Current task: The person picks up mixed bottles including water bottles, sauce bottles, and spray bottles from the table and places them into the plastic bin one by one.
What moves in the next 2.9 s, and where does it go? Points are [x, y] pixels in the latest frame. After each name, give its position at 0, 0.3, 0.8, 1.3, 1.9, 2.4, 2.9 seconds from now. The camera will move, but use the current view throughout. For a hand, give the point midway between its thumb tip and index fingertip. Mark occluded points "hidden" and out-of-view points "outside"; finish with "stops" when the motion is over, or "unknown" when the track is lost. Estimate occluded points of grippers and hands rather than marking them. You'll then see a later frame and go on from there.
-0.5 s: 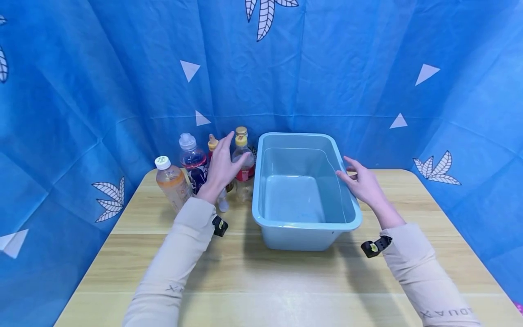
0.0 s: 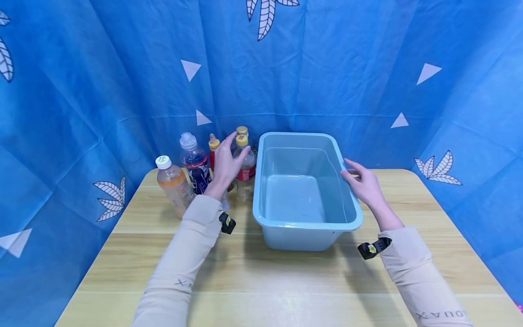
clear cola bottle with yellow cap and red label: [245, 173] [245, 173] [244, 172] [242, 170] [239, 166] [236, 160] [240, 144]
left hand: [239, 139] [239, 138] [239, 139] [235, 135] [233, 127] [233, 113] [240, 90]

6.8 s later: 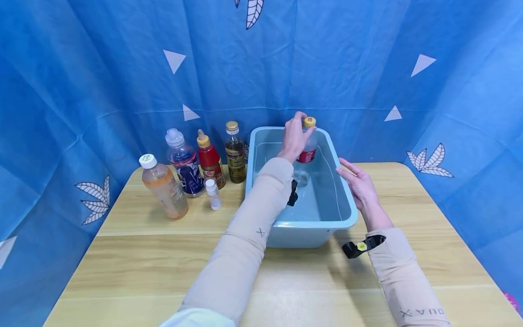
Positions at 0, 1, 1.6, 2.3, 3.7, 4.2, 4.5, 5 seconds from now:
left hand: [308, 121] [312, 120] [309, 117] [302, 114] [246, 135] [224, 156] [215, 166] [207, 175]

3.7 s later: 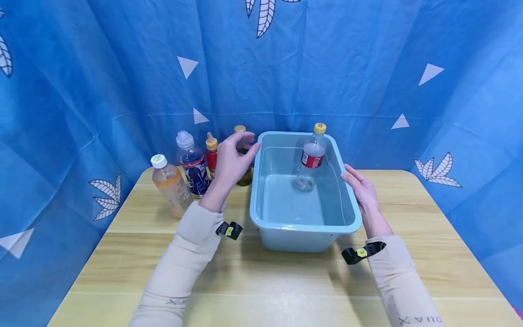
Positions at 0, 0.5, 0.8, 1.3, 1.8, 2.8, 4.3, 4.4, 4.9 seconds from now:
small clear bottle with white cap: [222, 197] [222, 197] [222, 197] [222, 197] [219, 195] [220, 195] [225, 189] [226, 188] [227, 182]
left hand: [254, 139] [232, 158] [223, 168] [215, 176] [213, 181] [215, 182] [218, 175] [218, 173] [220, 164]

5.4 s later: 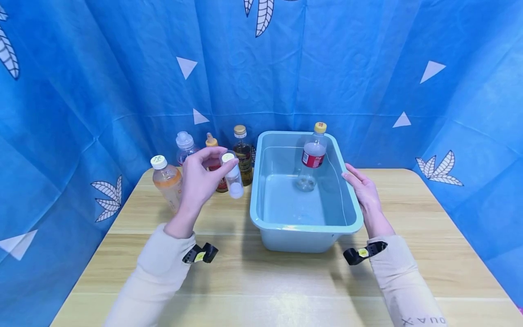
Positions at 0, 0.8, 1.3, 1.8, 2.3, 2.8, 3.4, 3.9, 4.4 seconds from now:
small clear bottle with white cap: [233, 176] [258, 156] [278, 150] [291, 152] [298, 167] [303, 174] [309, 182] [311, 189] [311, 192]
left hand: [228, 155] [256, 132] [278, 125] [293, 130] [301, 149] [306, 157] [314, 169] [316, 174] [316, 178]

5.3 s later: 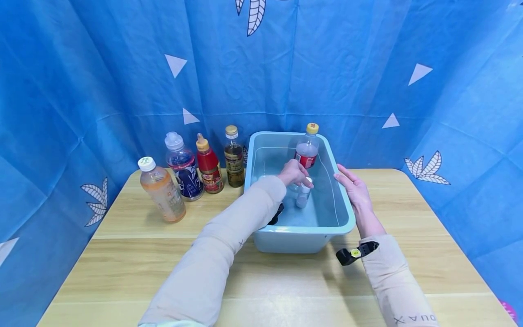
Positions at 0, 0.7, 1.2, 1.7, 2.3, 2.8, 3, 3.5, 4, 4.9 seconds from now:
left hand: [308, 181] [306, 178] [304, 175] [306, 173] [304, 152] [290, 149] [281, 150] [246, 155] [210, 166] [155, 177]

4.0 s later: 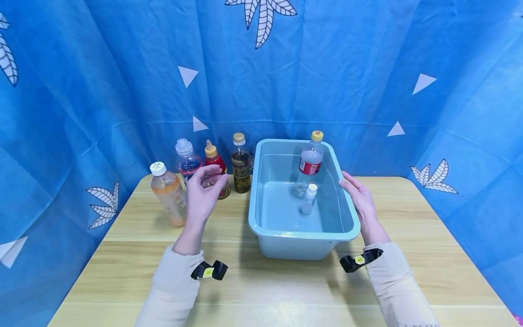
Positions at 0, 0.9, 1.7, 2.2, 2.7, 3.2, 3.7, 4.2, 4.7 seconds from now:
orange-label tea bottle with white cap: [171, 194] [171, 194] [171, 194] [174, 195] [174, 196] [177, 196] [184, 197] [194, 192] [205, 186]
left hand: [218, 171] [166, 180] [151, 168] [151, 166] [154, 165] [157, 164] [165, 164] [177, 158] [191, 148]

